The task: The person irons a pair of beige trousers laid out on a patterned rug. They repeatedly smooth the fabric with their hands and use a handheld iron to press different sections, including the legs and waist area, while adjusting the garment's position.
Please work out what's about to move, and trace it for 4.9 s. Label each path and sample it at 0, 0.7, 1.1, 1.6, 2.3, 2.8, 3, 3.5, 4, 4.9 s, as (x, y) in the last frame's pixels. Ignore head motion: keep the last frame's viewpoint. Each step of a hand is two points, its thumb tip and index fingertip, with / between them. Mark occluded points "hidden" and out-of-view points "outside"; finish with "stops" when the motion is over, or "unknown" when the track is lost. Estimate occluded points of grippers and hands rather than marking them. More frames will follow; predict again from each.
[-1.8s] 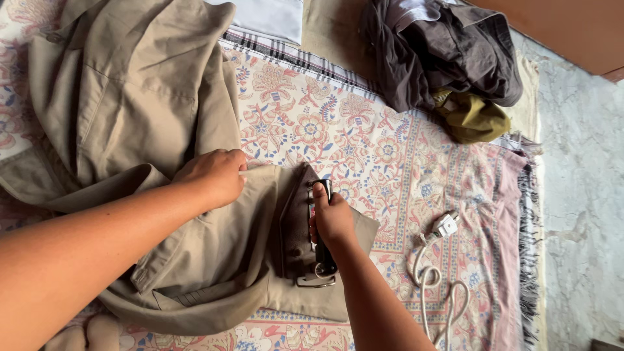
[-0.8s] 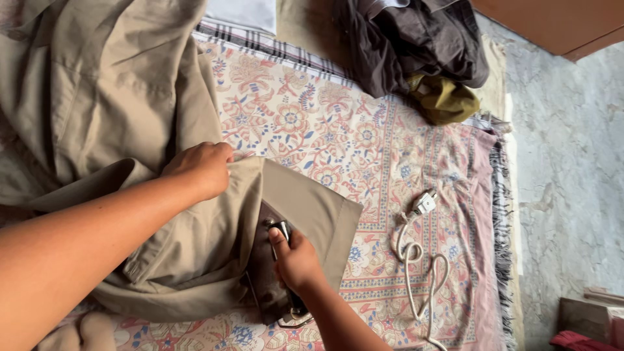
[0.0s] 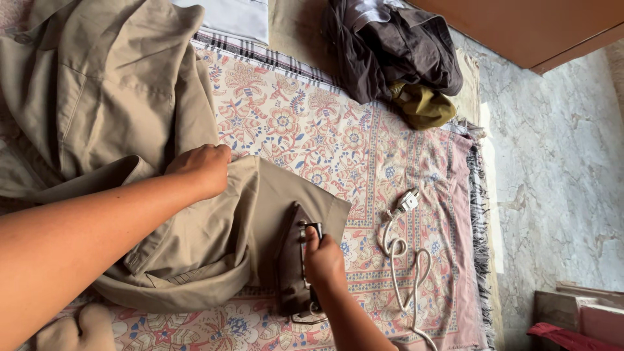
beige garment: (137, 156) (138, 155) (138, 160) (151, 160) (151, 157) (157, 155) (159, 156) (164, 154) (169, 150) (148, 155)
dark iron with black handle: (300, 263) (315, 292) (327, 269) (339, 246) (347, 228) (359, 238) (360, 242) (385, 197) (442, 133) (443, 168)
left hand: (215, 168)/(223, 162) (222, 169)/(224, 157) (241, 172)/(245, 163) (225, 167)/(229, 152) (222, 164)/(229, 160) (228, 164)/(235, 159) (232, 165)/(236, 163) (247, 168)/(245, 164) (242, 172)/(242, 167) (242, 186)/(237, 171)
right hand: (310, 229)/(315, 249) (328, 263)/(329, 284) (329, 244)/(334, 258) (331, 242)/(344, 234) (347, 226)/(358, 228) (364, 231)/(371, 240) (362, 236)/(368, 247) (391, 194)/(391, 209) (442, 167)/(448, 165) (357, 214)/(370, 196)

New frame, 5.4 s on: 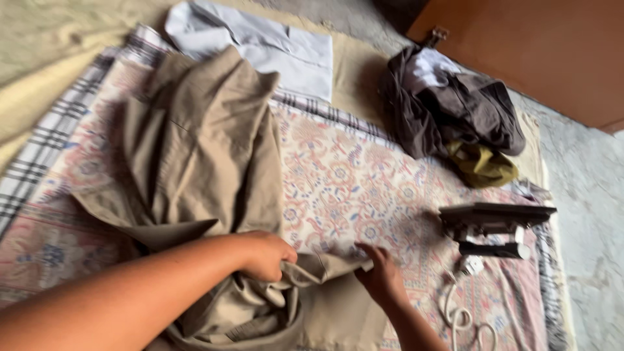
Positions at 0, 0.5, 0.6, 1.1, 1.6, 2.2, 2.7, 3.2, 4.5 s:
beige garment: (219, 205) (210, 198) (197, 204) (207, 222) (207, 227) (213, 214) (205, 223) (206, 217) (203, 226)
left hand: (275, 274)/(290, 265) (200, 176)/(189, 167) (169, 176)/(147, 155) (206, 169)/(209, 149) outside/(285, 347) (201, 332)/(196, 322) (271, 281)/(265, 274) (271, 219)/(266, 230) (301, 252)/(295, 234)
right hand: (357, 269)/(359, 245) (269, 280)/(281, 282) (246, 296)/(256, 289) (245, 288)/(264, 253) (317, 264)/(315, 262) (287, 316)/(286, 320) (281, 276)/(299, 265) (291, 276)/(288, 265) (407, 247)/(404, 244)

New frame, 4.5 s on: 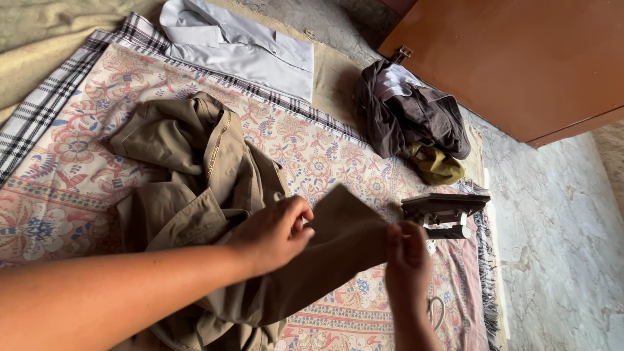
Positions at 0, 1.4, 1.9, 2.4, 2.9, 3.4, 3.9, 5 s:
beige garment: (224, 214) (220, 211) (211, 151) (207, 169) (237, 157) (230, 169) (204, 186) (226, 187)
left hand: (308, 233)/(303, 218) (282, 217)/(278, 206) (315, 200)/(313, 192) (254, 172)/(256, 178) (306, 191)/(309, 185) (301, 61)/(302, 60) (277, 267)/(275, 268) (271, 287)/(269, 286)
right hand: (395, 228)/(392, 227) (324, 267)/(322, 264) (228, 251)/(232, 239) (402, 234)/(404, 231) (455, 223)/(459, 223) (395, 193)/(404, 181) (385, 275)/(374, 271) (367, 293)/(373, 290)

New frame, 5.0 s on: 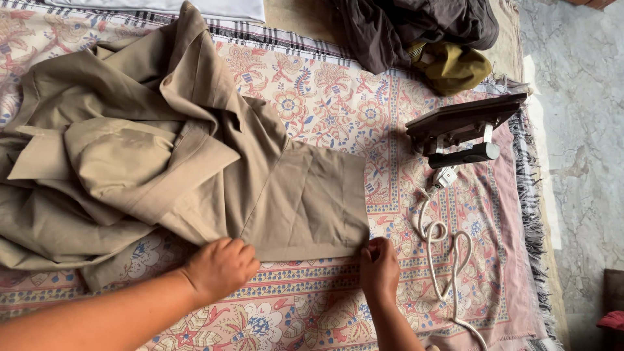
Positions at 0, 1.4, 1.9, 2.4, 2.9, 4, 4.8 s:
beige garment: (166, 161) (168, 160) (169, 156) (174, 159) (176, 152) (171, 161) (175, 154)
left hand: (245, 268)/(243, 266) (257, 299)/(286, 272) (270, 300)/(288, 273) (284, 255)/(277, 255) (290, 141)/(293, 142) (292, 227)/(292, 190) (281, 275)/(296, 259)
right hand: (366, 250)/(373, 245) (341, 231)/(347, 217) (344, 188)/(368, 166) (297, 178)/(318, 151) (312, 187)/(328, 159) (328, 220)/(348, 195) (345, 227)/(347, 216)

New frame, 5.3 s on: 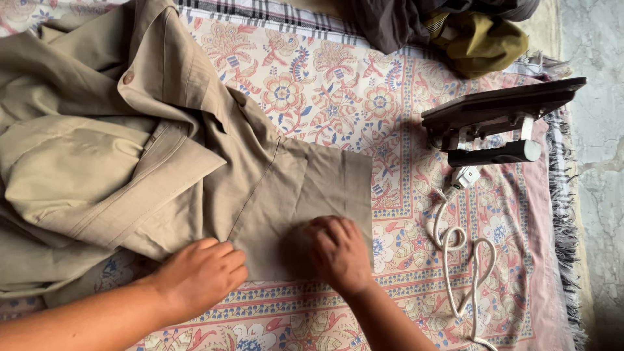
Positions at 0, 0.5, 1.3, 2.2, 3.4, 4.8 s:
beige garment: (146, 156) (145, 158) (144, 161) (145, 164) (147, 156) (171, 158)
dark iron with black handle: (497, 120) (497, 120) (497, 120) (497, 120) (497, 120) (356, 219)
left hand: (230, 281)/(231, 279) (204, 276)/(198, 276) (234, 279)/(231, 281) (297, 251)/(293, 206) (308, 245)/(322, 212) (291, 225)/(287, 184)
right hand: (314, 243)/(309, 225) (262, 249)/(254, 237) (314, 236)/(314, 225) (327, 212)/(351, 184) (383, 210)/(400, 191) (371, 190)/(364, 211)

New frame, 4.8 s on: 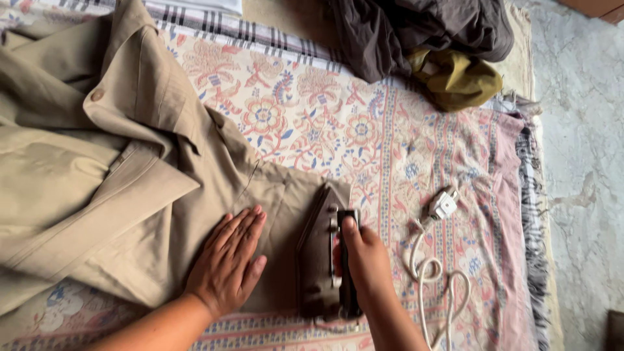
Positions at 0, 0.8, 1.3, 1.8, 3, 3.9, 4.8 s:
beige garment: (127, 180) (107, 187) (105, 183) (112, 175) (110, 175) (105, 177) (103, 177)
dark iron with black handle: (329, 255) (327, 247) (328, 241) (325, 252) (319, 263) (313, 287) (296, 241)
left hand: (260, 257)/(258, 212) (237, 237)/(262, 202) (231, 227)/(261, 199) (213, 252)/(262, 197) (223, 234)/(259, 194) (225, 234)/(257, 195) (211, 222)/(247, 183)
right hand: (348, 219)/(340, 240) (349, 198)/(345, 220) (350, 192)/(343, 214) (342, 208)/(336, 229) (342, 211)/(335, 236) (336, 240)/(331, 265) (303, 184)/(310, 208)

